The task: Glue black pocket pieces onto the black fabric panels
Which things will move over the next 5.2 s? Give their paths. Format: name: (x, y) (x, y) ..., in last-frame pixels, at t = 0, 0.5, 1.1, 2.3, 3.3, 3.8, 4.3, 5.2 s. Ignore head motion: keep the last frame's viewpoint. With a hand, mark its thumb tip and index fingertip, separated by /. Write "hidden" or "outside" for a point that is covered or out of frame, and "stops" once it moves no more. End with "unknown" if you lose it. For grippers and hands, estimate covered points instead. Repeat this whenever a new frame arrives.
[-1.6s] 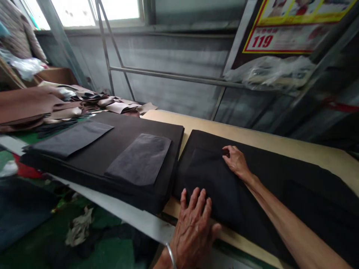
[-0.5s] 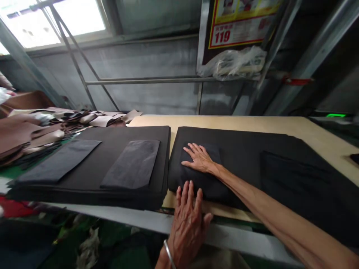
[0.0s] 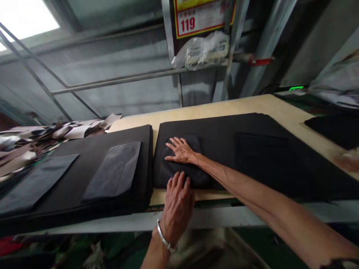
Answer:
black pocket piece: (186, 161) (183, 165) (183, 165) (192, 166) stops
black pocket piece: (269, 161) (269, 161) (269, 161) (281, 167) (312, 169) (331, 145) (295, 164) (290, 165)
left hand: (188, 188)/(189, 177) (170, 142)/(173, 142) (174, 140)/(175, 143) (202, 136)/(197, 132) (286, 130)/(289, 132) (277, 118)/(285, 120) (246, 141)/(251, 143) (248, 145)/(253, 145)
right hand: (165, 159)/(167, 144) (171, 157)/(168, 142) (173, 151)/(177, 139) (311, 186)/(324, 188) outside (345, 182)/(326, 179) (289, 192)/(278, 188) (282, 193)/(272, 192)

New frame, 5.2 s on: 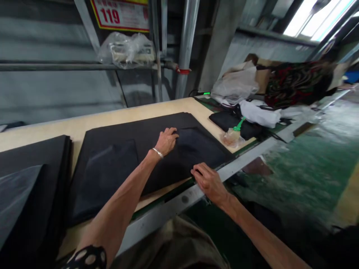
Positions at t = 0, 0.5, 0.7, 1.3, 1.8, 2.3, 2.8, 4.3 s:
left hand: (175, 139)/(180, 139) (190, 171)/(194, 167) (189, 171)/(193, 167) (190, 168)/(191, 165) (190, 169)/(195, 164) (189, 169)/(195, 163) (189, 170)/(194, 165) (184, 144)/(178, 136)
right hand: (196, 173)/(191, 174) (203, 169)/(198, 169) (227, 153)/(224, 145) (220, 154)/(221, 142) (223, 154)/(223, 142) (192, 158)/(196, 146) (192, 160)/(191, 146) (192, 161)/(190, 147)

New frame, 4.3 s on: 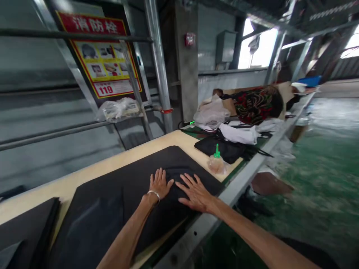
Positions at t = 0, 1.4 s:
left hand: (171, 181)/(165, 173) (149, 171)/(148, 165)
right hand: (178, 200)/(176, 184) (184, 159)/(186, 158)

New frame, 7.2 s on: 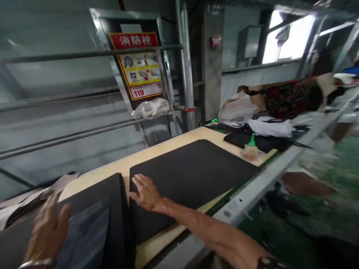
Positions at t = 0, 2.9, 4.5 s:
black fabric panel: (45, 239) (131, 190) (131, 190)
black pocket piece: hidden (206, 184) (184, 190)
black pocket piece: hidden (266, 142) (257, 108)
left hand: (70, 207)/(63, 189) (186, 196)/(181, 184) (165, 183)/(161, 178)
right hand: (126, 194)/(131, 178) (274, 153)/(265, 152) (241, 131)/(235, 132)

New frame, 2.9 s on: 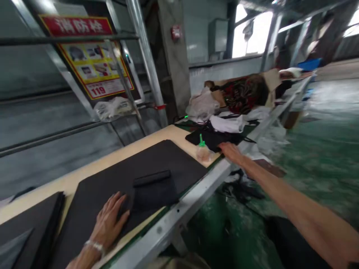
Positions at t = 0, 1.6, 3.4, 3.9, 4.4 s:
black pocket piece: (154, 192) (131, 202) hidden hidden (126, 205)
black pocket piece: (216, 139) (191, 108) (165, 170) stops
glue bottle with green nozzle: (203, 152) (203, 152) (203, 152) (202, 150) (158, 165)
left hand: (124, 212)/(124, 198) (106, 200)/(105, 193) unknown
right hand: (222, 150)/(216, 149) (174, 134)/(173, 135) (202, 157)/(201, 151) (197, 155)/(203, 151) (154, 168)/(159, 158)

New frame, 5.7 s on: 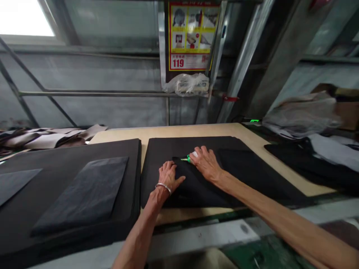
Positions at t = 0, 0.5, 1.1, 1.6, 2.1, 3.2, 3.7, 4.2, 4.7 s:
black pocket piece: (192, 182) (189, 184) (190, 185) (189, 185) (191, 185) (199, 182) (210, 183) stops
black pocket piece: (250, 170) (250, 170) (250, 170) (250, 170) (250, 170) (250, 170) (250, 170) (248, 178) (245, 179)
glue bottle with green nozzle: (196, 157) (184, 159) (185, 159) (185, 158) (192, 158) hidden (278, 162) (264, 158) (256, 156)
left hand: (183, 177)/(178, 168) (183, 177)/(178, 169) (183, 177)/(177, 170) (183, 177)/(177, 169) (183, 176)/(177, 169) (180, 173)/(175, 167) (232, 174)/(232, 170) (238, 185)/(238, 177) (237, 186)/(237, 177)
right hand: (196, 159)/(192, 158) (183, 160)/(181, 160) (183, 159)/(180, 159) (183, 159)/(181, 160) (189, 159)/(185, 158) unknown

